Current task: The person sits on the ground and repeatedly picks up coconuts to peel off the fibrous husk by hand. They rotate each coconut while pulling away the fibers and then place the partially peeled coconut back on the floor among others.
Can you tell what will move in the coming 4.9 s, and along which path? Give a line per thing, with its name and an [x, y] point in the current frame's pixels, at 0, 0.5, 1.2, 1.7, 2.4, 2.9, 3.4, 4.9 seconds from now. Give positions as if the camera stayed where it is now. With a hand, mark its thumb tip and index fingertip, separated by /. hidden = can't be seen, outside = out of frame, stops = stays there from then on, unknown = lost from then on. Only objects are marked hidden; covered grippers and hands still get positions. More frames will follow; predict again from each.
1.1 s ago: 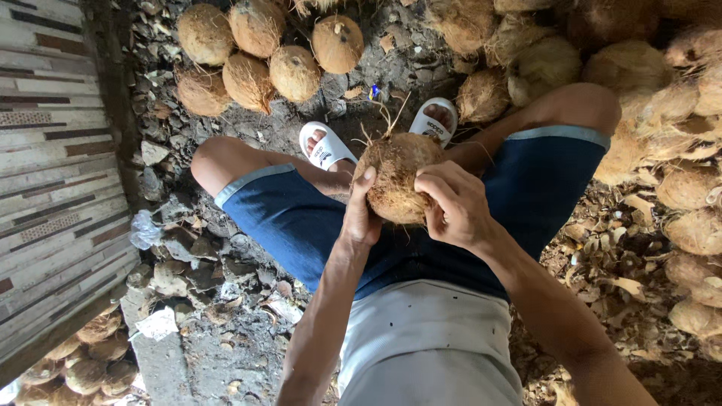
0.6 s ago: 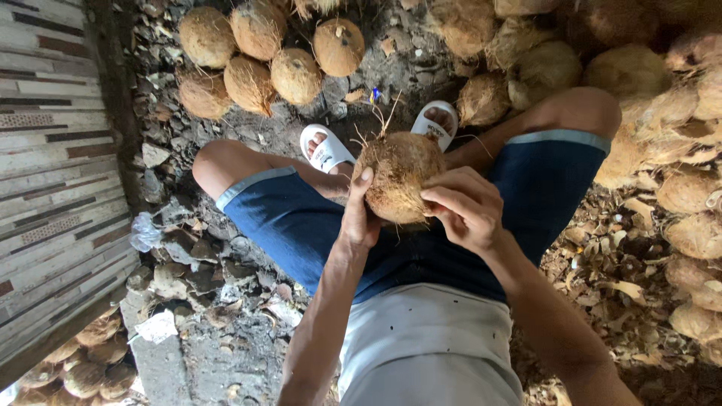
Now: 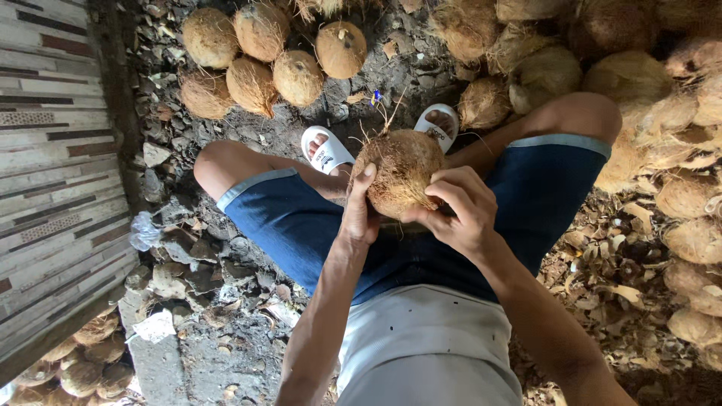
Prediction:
brown fibrous coconut: [402, 174] [402, 175] [404, 184] stops
left hand: [374, 162]/[375, 154] [379, 164]/[373, 158] [381, 165]/[385, 161] [386, 168]/[395, 175] [388, 162]/[396, 169] [392, 168]/[400, 168] [393, 164]/[401, 165] [393, 167]/[390, 158]
right hand: [407, 205]/[425, 193] [422, 185]/[422, 188] [428, 188]/[421, 185] [425, 192]/[420, 197] [417, 201]/[414, 192] [440, 164]/[425, 177] [429, 174]/[414, 183] [427, 180]/[432, 186]

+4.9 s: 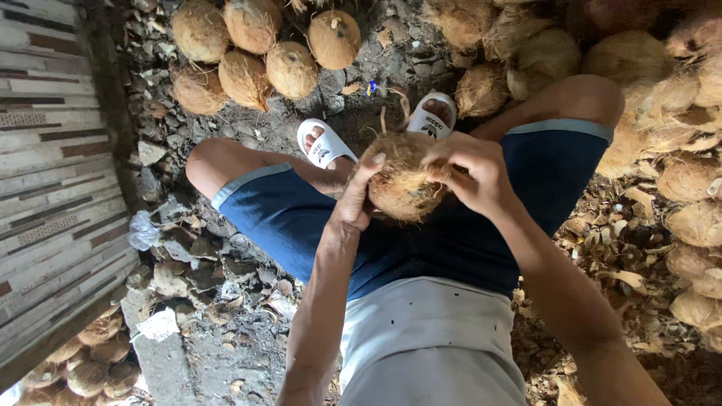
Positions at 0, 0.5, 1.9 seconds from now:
brown fibrous coconut: [404, 176] [398, 171] [372, 156]
left hand: [390, 157]/[387, 148] [388, 159]/[369, 146] [363, 150]/[343, 129]
right hand: [424, 168]/[429, 174] [440, 178]/[441, 187] [401, 190]/[422, 199]

